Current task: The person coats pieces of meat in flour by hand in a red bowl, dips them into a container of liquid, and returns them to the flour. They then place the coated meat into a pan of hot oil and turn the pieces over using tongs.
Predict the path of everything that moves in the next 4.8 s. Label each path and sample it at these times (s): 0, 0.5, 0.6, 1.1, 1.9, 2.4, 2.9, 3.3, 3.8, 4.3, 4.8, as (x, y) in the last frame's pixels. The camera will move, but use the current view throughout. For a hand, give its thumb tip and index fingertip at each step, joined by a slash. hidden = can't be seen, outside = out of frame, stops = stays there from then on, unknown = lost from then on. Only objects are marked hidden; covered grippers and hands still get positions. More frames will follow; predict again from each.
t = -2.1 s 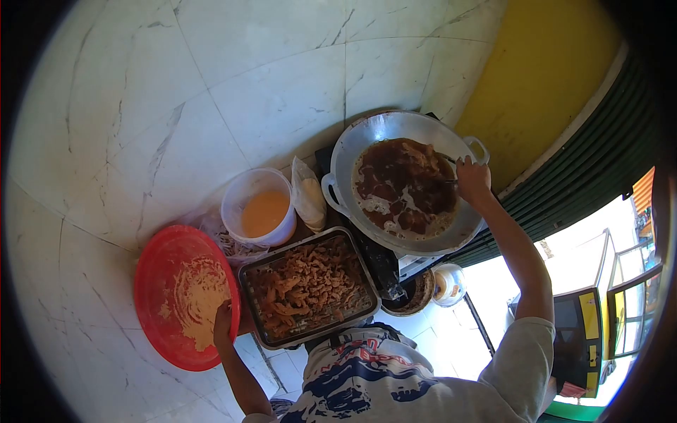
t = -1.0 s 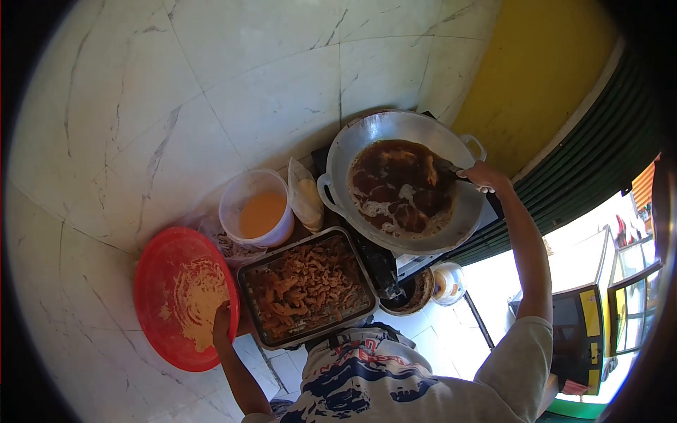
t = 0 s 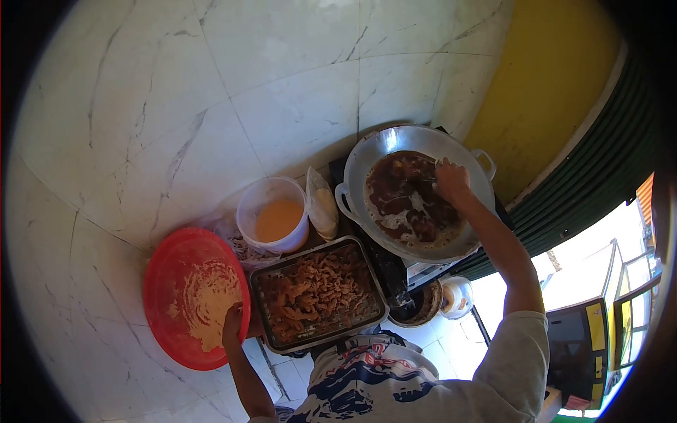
metal tongs: (434, 172) (442, 168) (447, 169) (466, 180) (451, 193) (446, 175) (466, 190) (469, 179) (465, 187) (436, 173) (429, 160)
flour-coated meat piece: (404, 167) (416, 158) (422, 160) (427, 169) hidden hidden hidden hidden hidden hidden hidden
flour-coated meat piece: hidden hidden hidden hidden (428, 173) (425, 158) (434, 184) hidden hidden hidden hidden
right hand: (439, 183)/(443, 168) (448, 180)/(458, 172) (455, 178)/(464, 172) (477, 192)/(484, 184) (455, 207)/(465, 186) (450, 185)/(462, 177) (463, 181)/(471, 197) (480, 186)/(491, 187) (479, 200)/(479, 184) (444, 184)/(442, 165) (435, 172)/(447, 163)

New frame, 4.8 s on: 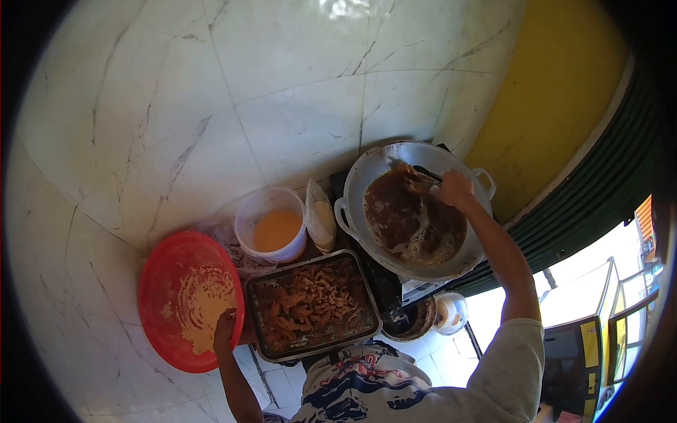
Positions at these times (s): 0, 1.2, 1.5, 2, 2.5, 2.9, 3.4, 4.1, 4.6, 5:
metal tongs: (429, 179) (438, 198) (429, 190) (443, 190) (468, 190) (437, 202) (411, 190) (456, 210) (470, 196) (454, 180)
flour-coated meat piece: hidden hidden hidden hidden hidden hidden (380, 185) (419, 200) (445, 190) hidden
right hand: (435, 190)/(448, 182) (445, 215)/(450, 193) (436, 202)/(440, 188) (447, 198)/(459, 198) (475, 202)/(484, 194) (449, 213)/(451, 195) (423, 201)/(427, 189) (462, 208)/(464, 214) (483, 207)/(491, 201) (465, 191)/(469, 181)

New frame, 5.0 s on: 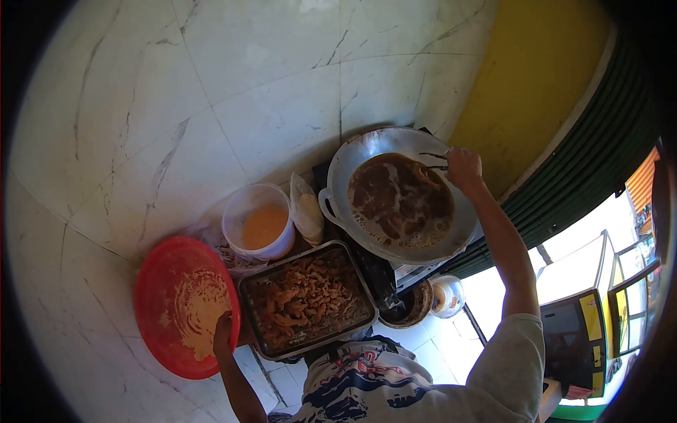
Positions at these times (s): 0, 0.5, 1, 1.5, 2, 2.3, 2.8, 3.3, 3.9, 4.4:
metal tongs: (438, 162) (439, 177) (443, 175) (429, 171) (441, 184) (445, 177) (437, 175) (456, 186) (413, 183) (412, 184)
right hand: (449, 172)/(453, 162) (451, 186)/(453, 176) (456, 186)/(463, 179) (442, 174)/(441, 170) (447, 189)/(452, 182) (458, 188)/(462, 179) (445, 184)/(455, 178) (471, 190)/(478, 184) (423, 190)/(429, 183) (427, 189)/(430, 186)

